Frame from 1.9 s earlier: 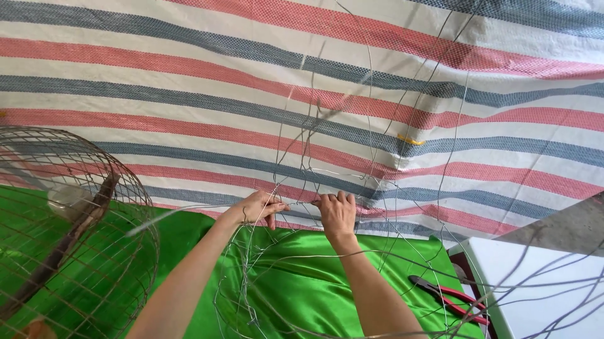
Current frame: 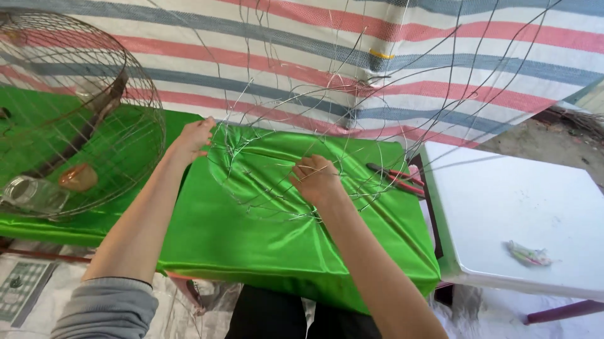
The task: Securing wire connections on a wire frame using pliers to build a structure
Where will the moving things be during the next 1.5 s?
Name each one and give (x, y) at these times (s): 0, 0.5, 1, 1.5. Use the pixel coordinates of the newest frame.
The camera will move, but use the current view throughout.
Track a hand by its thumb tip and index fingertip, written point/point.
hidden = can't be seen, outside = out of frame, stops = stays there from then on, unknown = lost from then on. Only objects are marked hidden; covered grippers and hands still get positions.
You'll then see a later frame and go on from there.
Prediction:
unfinished silver wire frame: (307, 155) (302, 158) (300, 156) (291, 151)
left hand: (211, 122)/(214, 127) (213, 132)/(210, 132) (205, 139)/(211, 143) (198, 145)/(207, 143)
right hand: (312, 160)/(304, 164) (424, 202)/(408, 202) (412, 143)/(396, 144) (387, 129)/(376, 131)

